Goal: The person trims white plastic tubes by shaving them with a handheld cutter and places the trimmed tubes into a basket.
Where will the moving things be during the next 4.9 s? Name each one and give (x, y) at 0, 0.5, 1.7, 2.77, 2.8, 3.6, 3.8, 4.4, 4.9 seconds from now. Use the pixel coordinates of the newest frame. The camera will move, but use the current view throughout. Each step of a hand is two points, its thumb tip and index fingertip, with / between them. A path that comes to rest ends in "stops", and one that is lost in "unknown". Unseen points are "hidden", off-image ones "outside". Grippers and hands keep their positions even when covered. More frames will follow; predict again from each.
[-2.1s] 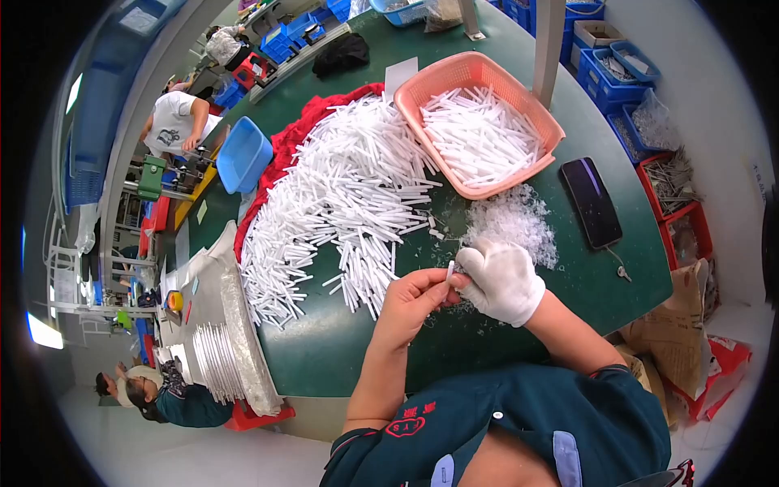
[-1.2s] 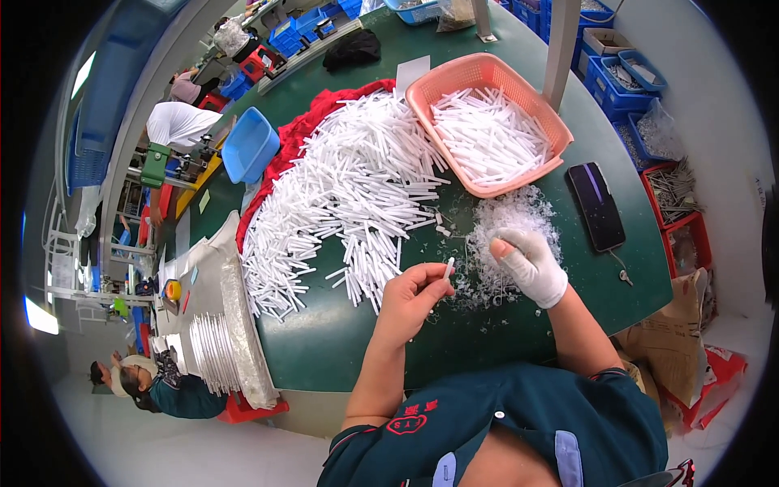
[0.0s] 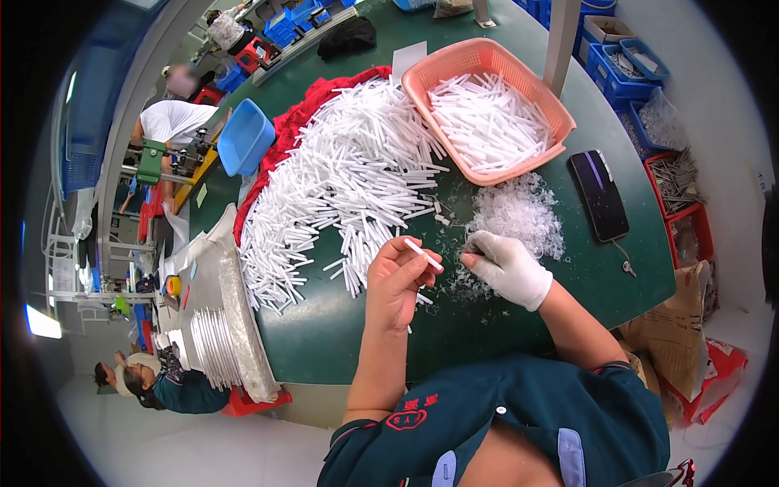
red-handled cutter: (475, 250) (499, 276) (481, 243) (564, 227) (566, 226) (509, 228) (489, 247) (517, 248) (542, 238)
white plastic tube: (424, 254) (445, 246) (448, 255) (417, 282) (413, 283) (442, 255) (461, 252) (464, 263) (422, 275)
left hand: (421, 257)/(416, 241) (424, 252)/(415, 238) (443, 252)/(443, 239) (415, 292)/(418, 276) (411, 291)/(414, 275) (438, 262)/(444, 248) (454, 261)/(447, 252) (459, 272)/(460, 254) (416, 282)/(421, 268)
right hand: (466, 259)/(471, 255) (465, 252)/(467, 258) (463, 254)/(467, 240) (585, 170)/(581, 175) (590, 169)/(586, 174) (486, 243)/(498, 230) (464, 266)/(463, 246) (498, 224)/(499, 222) (548, 187)/(545, 194)

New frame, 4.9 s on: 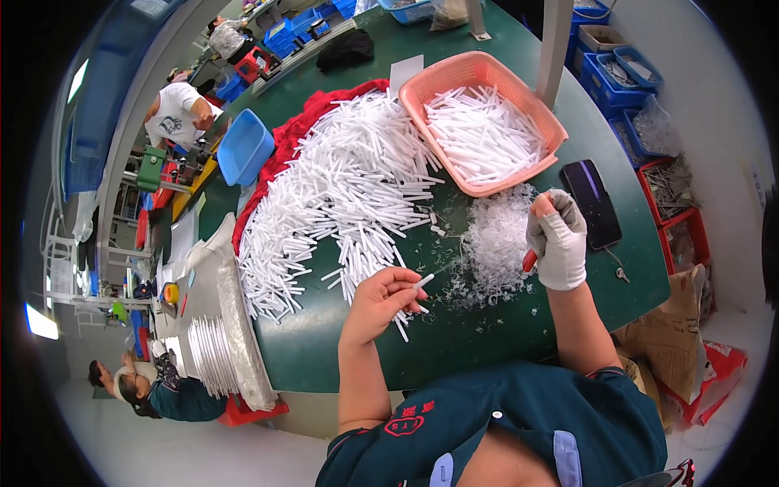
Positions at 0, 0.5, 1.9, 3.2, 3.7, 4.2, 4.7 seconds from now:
red-handled cutter: (536, 247) (501, 251) (489, 228) (484, 265) (484, 253) (515, 261) (482, 260)
white plastic tube: (419, 285) (392, 281) (459, 250) (463, 269) (457, 269) (443, 272) (459, 268)
left hand: (413, 291)/(418, 278) (389, 285)/(394, 272) (428, 266)/(424, 272) (460, 283)/(469, 276) (451, 282)/(464, 285) (435, 286)/(432, 282) (458, 283)/(453, 276)
right hand: (541, 197)/(538, 204) (483, 261)/(488, 253) (466, 233)/(470, 231) (461, 271)/(465, 270) (467, 258)/(464, 251) (496, 225)/(496, 234) (462, 266)/(463, 263)

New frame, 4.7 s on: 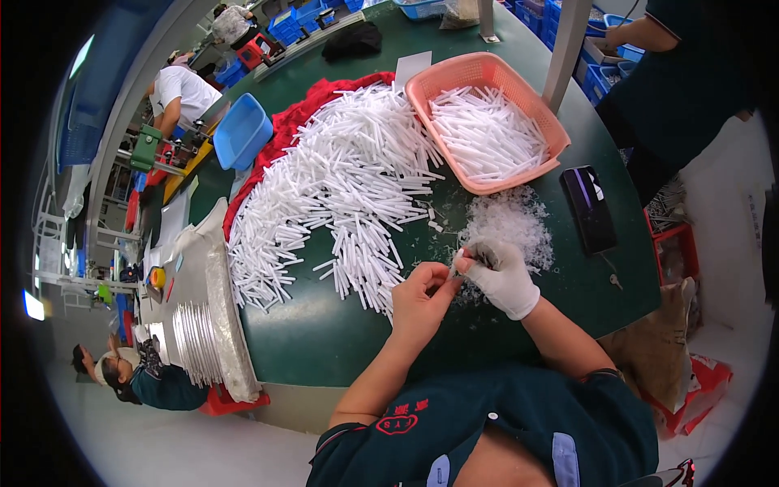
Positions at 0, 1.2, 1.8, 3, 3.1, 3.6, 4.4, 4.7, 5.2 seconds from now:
red-handled cutter: (480, 258) (567, 234) (516, 236) (496, 250) (489, 255) (524, 237) (502, 253) (501, 240) (493, 251)
white plastic tube: (455, 264) (366, 281) (365, 266) (455, 251) (463, 251) (458, 251) (449, 251) (454, 261) (455, 272)
left hand: (454, 280)/(449, 272) (362, 284)/(358, 277) (370, 268)/(368, 262) (449, 266)/(460, 270) (458, 265)/(468, 268) unknown
right hand: (459, 262)/(460, 259) (600, 187)/(595, 185) (494, 241)/(507, 242) (472, 257)/(474, 246) (465, 260)/(467, 255) (506, 224)/(509, 224) (480, 251)/(481, 249) (479, 243)/(481, 238) (468, 259)/(473, 258)

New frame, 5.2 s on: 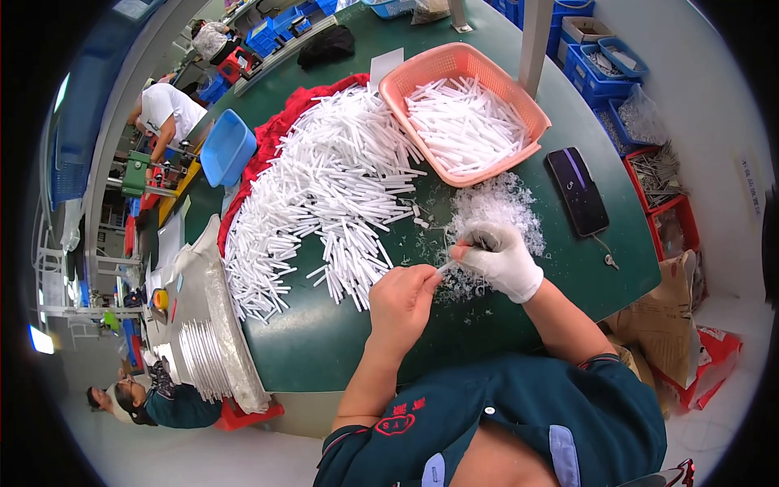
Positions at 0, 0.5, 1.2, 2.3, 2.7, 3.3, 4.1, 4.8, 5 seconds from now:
red-handled cutter: (480, 245) (482, 236) (456, 252) (459, 257) (476, 281) (476, 238) (504, 239) (454, 237) (453, 242)
white plastic tube: (443, 269) (431, 259) (441, 251) (443, 254) (426, 246) (448, 260) (454, 197) hidden hidden
left hand: (436, 278)/(433, 277) (423, 274)/(427, 278) (427, 266)/(442, 274) (435, 268)/(441, 280) (421, 259)/(432, 271) (433, 263)/(440, 282) (376, 266)/(376, 268) (389, 256)/(384, 239) (408, 262)/(405, 246)
right hand: (455, 255)/(460, 254) (464, 236)/(474, 228) (445, 266)/(456, 251) (446, 263)/(459, 266) (465, 280)/(473, 293) (458, 248)/(456, 244) (475, 184)/(476, 191) (445, 244)/(448, 235) (446, 247)/(449, 240)

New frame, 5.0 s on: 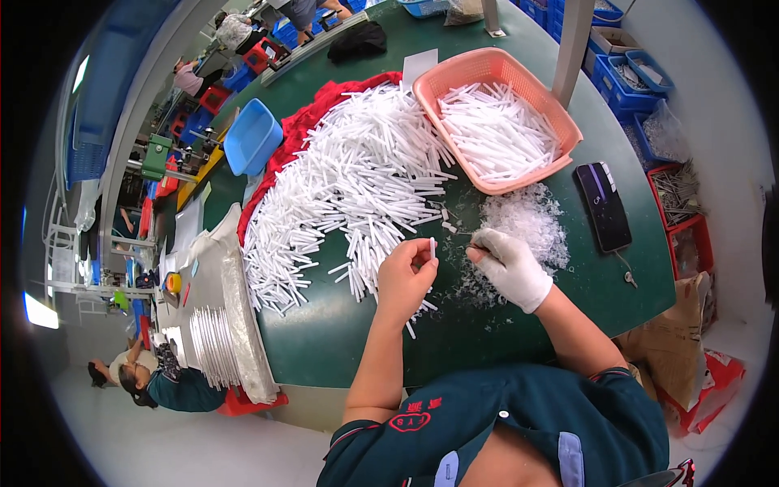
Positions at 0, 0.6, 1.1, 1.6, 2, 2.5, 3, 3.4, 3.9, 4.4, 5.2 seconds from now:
red-handled cutter: (480, 247) (477, 257) (477, 258) (475, 259) (474, 263) (490, 254) (521, 272) (519, 245) (481, 226) (467, 227) (452, 230)
white plastic tube: (432, 250) (447, 272) (448, 271) (451, 269) (453, 267) (466, 263) (472, 244) hidden hidden hidden hidden
white plastic tube: hidden hidden hidden hidden hidden hidden hidden hidden (413, 269) (406, 244) (424, 258)
left hand: (432, 263)/(430, 248) (453, 274)/(457, 261) (450, 272)/(454, 261) unknown
right hand: (473, 252)/(476, 245) (461, 271)/(477, 263) (461, 271)/(478, 264) (464, 270)/(479, 264) (462, 270)/(483, 267) (471, 258)/(481, 264) (493, 232)/(500, 244) (511, 179)/(502, 195) (465, 227)/(461, 233) (450, 240)/(455, 233) (443, 247)/(449, 239)

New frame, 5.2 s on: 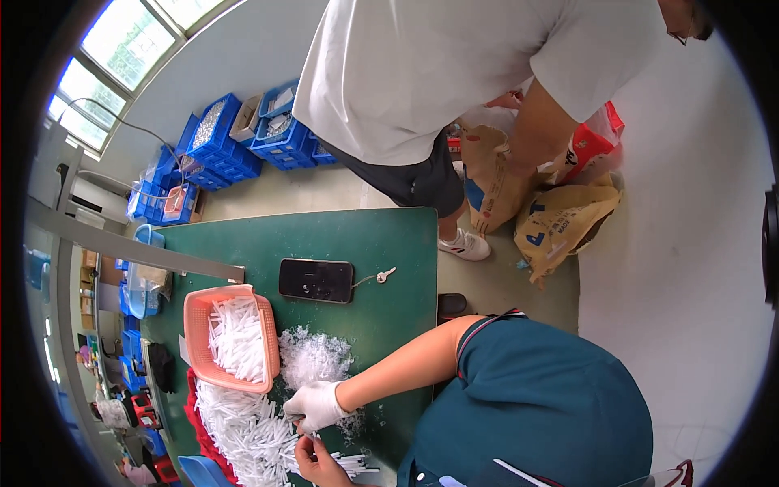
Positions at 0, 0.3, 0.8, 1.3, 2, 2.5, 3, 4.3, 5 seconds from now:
red-handled cutter: (296, 418) (291, 419) (289, 416) (291, 417) (293, 418) (300, 421) (319, 413) (324, 391) (331, 385)
white plastic tube: (315, 441) (319, 444) (318, 444) (318, 444) (316, 441) (319, 448) (331, 435) (327, 432) (340, 429)
left hand: (315, 441)/(307, 438) (314, 446)/(306, 444) (313, 446)/(305, 446) (314, 447)/(306, 446) (317, 448)/(308, 447) (326, 446)/(319, 444) (340, 439)/(332, 436) (335, 436)/(327, 436) (351, 435)/(336, 434)
right hand: (305, 430)/(303, 421) (301, 431)/(299, 422) (299, 427)/(296, 419) (304, 427)/(298, 418) (305, 430)/(300, 421) (312, 434)/(310, 425) (323, 425)/(321, 417) (327, 405)/(324, 400) (336, 399)/(333, 392)

